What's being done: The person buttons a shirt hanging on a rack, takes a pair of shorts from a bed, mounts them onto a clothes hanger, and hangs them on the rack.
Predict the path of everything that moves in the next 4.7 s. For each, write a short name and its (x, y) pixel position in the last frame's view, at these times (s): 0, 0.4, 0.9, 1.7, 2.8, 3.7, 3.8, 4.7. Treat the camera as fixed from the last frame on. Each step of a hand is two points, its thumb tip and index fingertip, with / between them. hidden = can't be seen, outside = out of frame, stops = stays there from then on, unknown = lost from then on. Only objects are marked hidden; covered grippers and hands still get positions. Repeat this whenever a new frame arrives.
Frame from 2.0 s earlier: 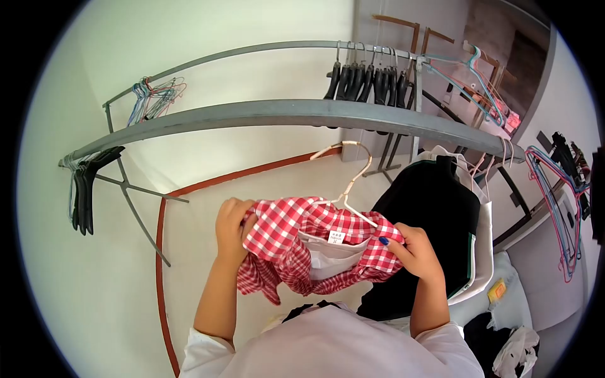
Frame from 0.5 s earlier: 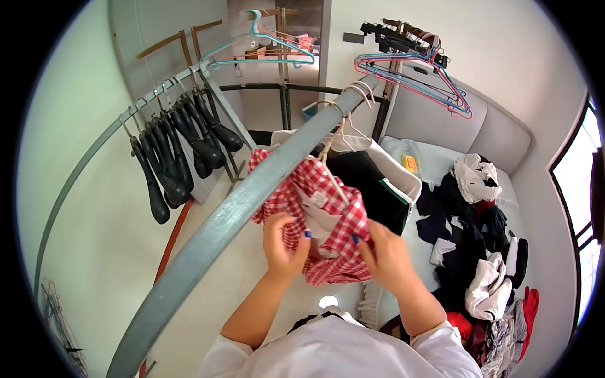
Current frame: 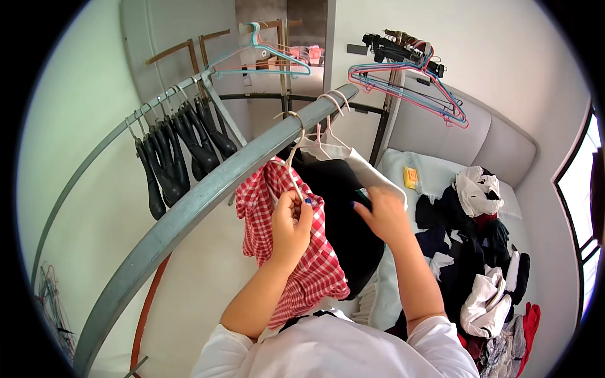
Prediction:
red checked shirt on cream hanger: (298, 241) (303, 247) (300, 245) (301, 222) (301, 222) (290, 212) (287, 209) (281, 225)
black jacket on pink hanger: (345, 217) (347, 211) (361, 266) (433, 329) (423, 316) (454, 269) (438, 263) (340, 188)
left hand: (308, 202)/(306, 201) (308, 202)/(306, 201) (310, 206)/(309, 202) (404, 375)/(419, 348) (381, 267)/(385, 243) (319, 281)/(315, 260) (326, 280)/(320, 258) (361, 244)/(359, 223)
right hand: (359, 204)/(370, 198) (357, 181)/(364, 176) (380, 262)/(386, 259) (452, 347)/(460, 333) (517, 303)/(518, 299) (542, 244)/(542, 247) (518, 236)/(521, 238) (357, 177)/(365, 179)

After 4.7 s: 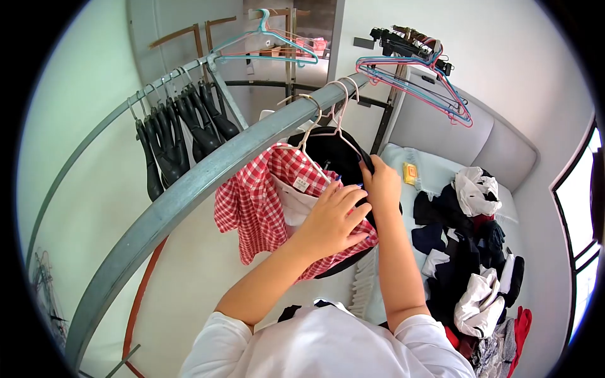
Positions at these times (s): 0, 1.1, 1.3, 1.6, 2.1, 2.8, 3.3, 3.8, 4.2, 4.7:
red checked shirt on cream hanger: (284, 210) (298, 215) (296, 214) (301, 215) (305, 227) (303, 224) (289, 220) (300, 228) (304, 225) (294, 224)
black jacket on pink hanger: (345, 175) (358, 172) stops
left hand: (365, 233)/(364, 210) (276, 245)/(269, 239) (268, 254)/(263, 249) (259, 253)/(254, 249) (260, 248)/(254, 242) (240, 161)/(238, 149) (216, 183)/(227, 184) (221, 192)/(231, 194) (220, 192)/(236, 191) (216, 193)/(222, 199)
right hand: (363, 165)/(371, 168) (312, 274)/(311, 269) (314, 263)/(313, 257) (309, 267)/(312, 264) (274, 256)/(275, 253) (336, 255)/(364, 244) (345, 218)/(350, 225) (324, 235)/(333, 242) (267, 211)/(278, 201) (291, 201)/(292, 197)

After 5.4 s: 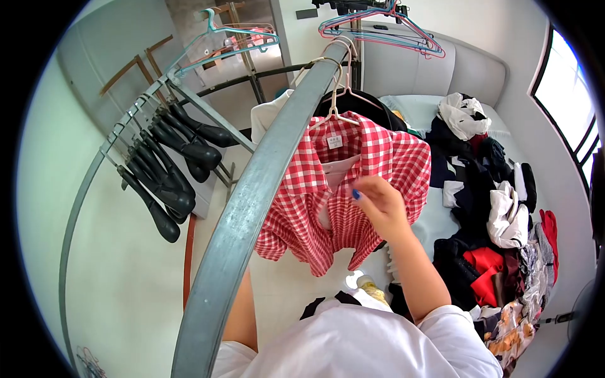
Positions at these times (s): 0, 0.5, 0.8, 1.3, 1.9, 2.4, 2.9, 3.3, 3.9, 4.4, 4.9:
red checked shirt on cream hanger: (338, 191) (338, 190) (331, 190) (323, 196) (321, 198) (327, 193) (329, 194) (326, 198) (327, 194) stops
left hand: (228, 233)/(227, 229) (314, 231)/(309, 227) (313, 226)/(310, 229) (327, 246)/(323, 245) (331, 246)/(324, 242) (331, 239)/(327, 239) (339, 249)/(337, 247) (337, 252)/(334, 250) (340, 249)/(336, 246) (341, 256)/(338, 251) (338, 254)/(336, 252)
right hand: (358, 197)/(356, 185) (348, 247)/(348, 245) (334, 241)/(336, 236) (329, 237)/(331, 233) (352, 251)/(351, 247) (347, 251)/(349, 248) (349, 255)/(349, 252) stops

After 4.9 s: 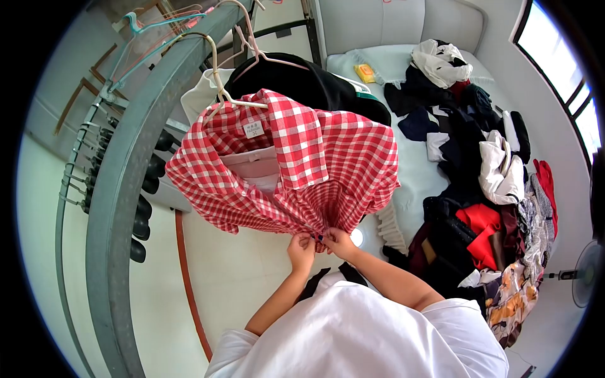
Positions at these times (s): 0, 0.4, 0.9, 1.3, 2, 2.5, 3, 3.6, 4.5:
left hand: (310, 237)/(307, 235) (316, 241)/(313, 238) (314, 241)/(312, 239) (315, 241)/(313, 239) (315, 241)/(314, 238) (315, 241)/(314, 239) (325, 243)/(318, 238) (319, 238)/(320, 239) (316, 233)/(316, 234)

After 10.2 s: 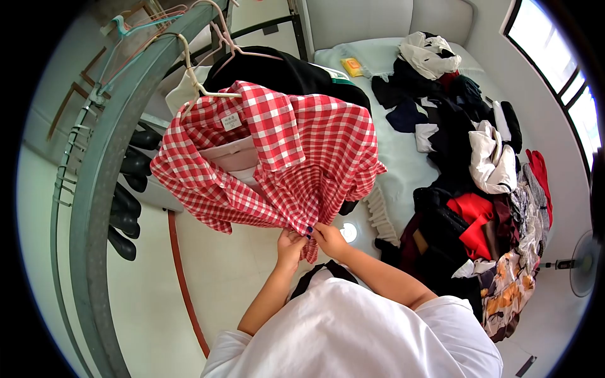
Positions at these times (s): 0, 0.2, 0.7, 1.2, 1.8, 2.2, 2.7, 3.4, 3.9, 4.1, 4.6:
left hand: (306, 237)/(299, 224) (304, 236)/(296, 224) (285, 221)/(284, 226) (277, 214)/(271, 211) (286, 205)/(280, 210) (284, 213)/(280, 220) (280, 225)/(280, 211) (283, 225)/(281, 215) unknown
right hand: (313, 233)/(316, 234) (312, 232)/(314, 234) (299, 228)/(302, 218) (298, 207)/(295, 199) (297, 215)/(299, 209) (296, 222)/(295, 217) (300, 222)/(298, 218) (292, 222)/(292, 218) stops

